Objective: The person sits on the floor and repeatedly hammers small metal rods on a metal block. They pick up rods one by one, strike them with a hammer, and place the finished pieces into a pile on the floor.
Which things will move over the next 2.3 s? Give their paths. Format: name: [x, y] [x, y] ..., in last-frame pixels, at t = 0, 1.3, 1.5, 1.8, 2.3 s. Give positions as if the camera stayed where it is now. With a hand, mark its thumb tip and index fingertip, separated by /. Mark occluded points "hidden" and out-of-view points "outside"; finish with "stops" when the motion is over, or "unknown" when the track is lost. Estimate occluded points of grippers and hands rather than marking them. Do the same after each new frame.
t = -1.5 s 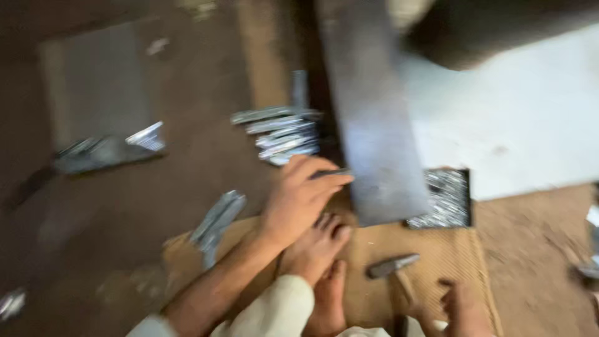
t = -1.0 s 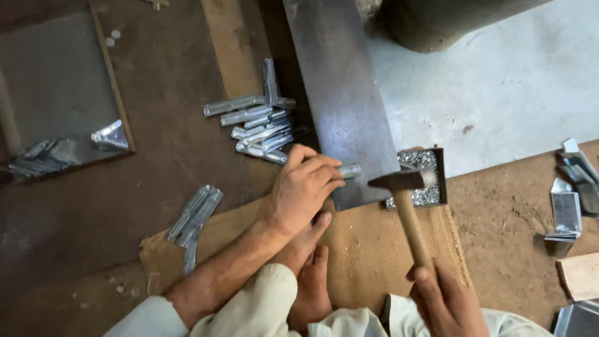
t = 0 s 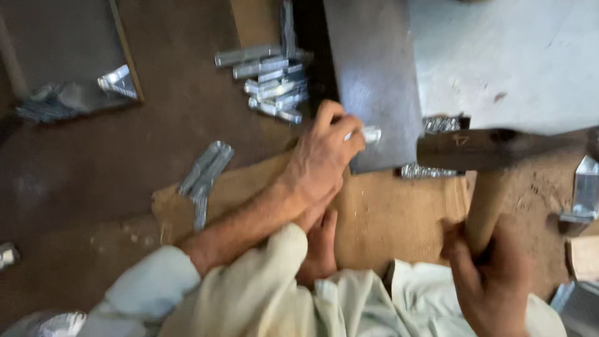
wooden-handled hammer: [489, 192] [403, 243] [403, 243] [403, 243] [428, 191]
shiny folded metal rod: [349, 137] [320, 123] [326, 118] [346, 123] [346, 123]
left hand: [349, 151]/[363, 142] [313, 111]/[310, 114] [319, 106]/[315, 109] [340, 109]/[333, 114] [344, 109]/[335, 118]
right hand: [460, 232]/[471, 233] [390, 156]/[395, 150] [376, 143]/[390, 132] [398, 241]/[417, 229] [438, 246]/[423, 252]

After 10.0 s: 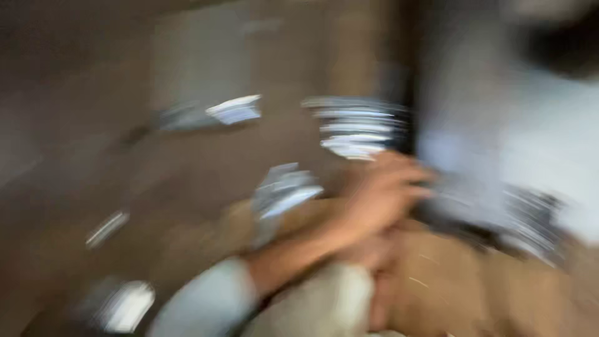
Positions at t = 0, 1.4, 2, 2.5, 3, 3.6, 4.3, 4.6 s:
wooden-handled hammer: hidden [443, 306] outside [385, 328] [385, 328] [393, 334] [419, 267] [411, 269]
shiny folded metal rod: hidden [371, 221] [373, 220] [371, 217] [347, 202] [371, 203] stops
left hand: [417, 198]/[428, 191] [359, 240]/[368, 231] [363, 235]/[374, 232] [376, 218]/[369, 208] [339, 195]/[340, 195] [359, 194]/[358, 198] [367, 199]/[355, 201] [366, 198]/[356, 200]

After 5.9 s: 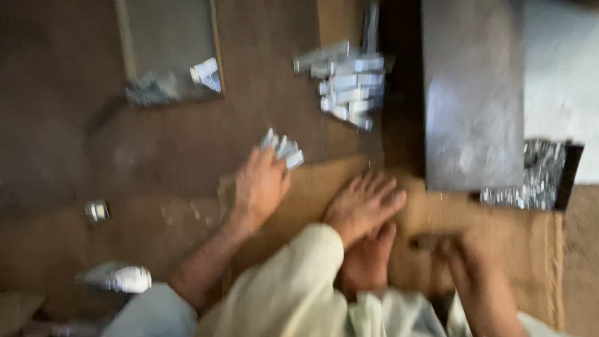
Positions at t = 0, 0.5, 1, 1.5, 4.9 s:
wooden-handled hammer: [451, 267] [460, 283] [460, 283] [502, 224] hidden
shiny folded metal rod: [283, 166] [385, 147] [432, 139] [431, 148] hidden
left hand: [288, 179]/[283, 168] [380, 159]/[388, 145] [429, 156]/[444, 144] [420, 162]/[435, 152] [360, 128]/[346, 112]
right hand: [444, 247]/[443, 239] [469, 165]/[471, 151] [458, 267]/[482, 259] [503, 285]/[491, 293] unknown

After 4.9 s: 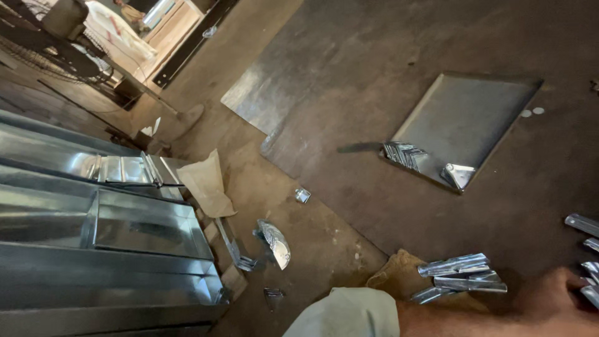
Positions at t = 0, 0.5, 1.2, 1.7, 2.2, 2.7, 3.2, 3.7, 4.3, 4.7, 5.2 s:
shiny folded metal rod: hidden hidden hidden hidden hidden hidden [477, 278] [482, 288] outside outside outside
left hand: outside outside outside outside outside outside [478, 281]/[470, 265] [494, 300]/[493, 281] outside outside outside

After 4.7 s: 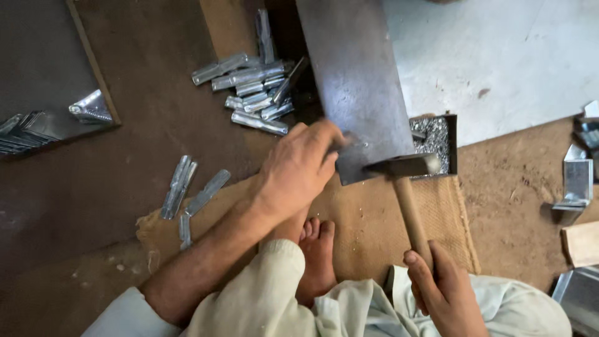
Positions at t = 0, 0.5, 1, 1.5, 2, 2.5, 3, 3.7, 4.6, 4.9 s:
wooden-handled hammer: [409, 208] [429, 214] [480, 230] [402, 186] [570, 222] [408, 261] [408, 261] [406, 254] [408, 183] [400, 185]
shiny folded metal rod: [332, 144] [345, 147] [344, 146] [342, 149] [343, 146] [331, 154] [304, 133] [326, 133] stops
left hand: [336, 156]/[336, 137] [349, 159]/[350, 147] [341, 161]/[349, 153] [343, 159]/[347, 154] [344, 158]/[347, 153] [348, 151]/[338, 127] [294, 117]/[290, 120] [311, 119]/[308, 125] [318, 120]/[312, 126] [317, 120]/[312, 127]
right hand: [414, 257]/[414, 268] [428, 267]/[431, 275] [442, 244]/[444, 251] [417, 237]/[425, 242] [466, 263]/[465, 255] [429, 263]/[430, 269] [394, 196]/[391, 188] [398, 255]/[416, 252] [415, 220]/[417, 234] [411, 223]/[413, 230]

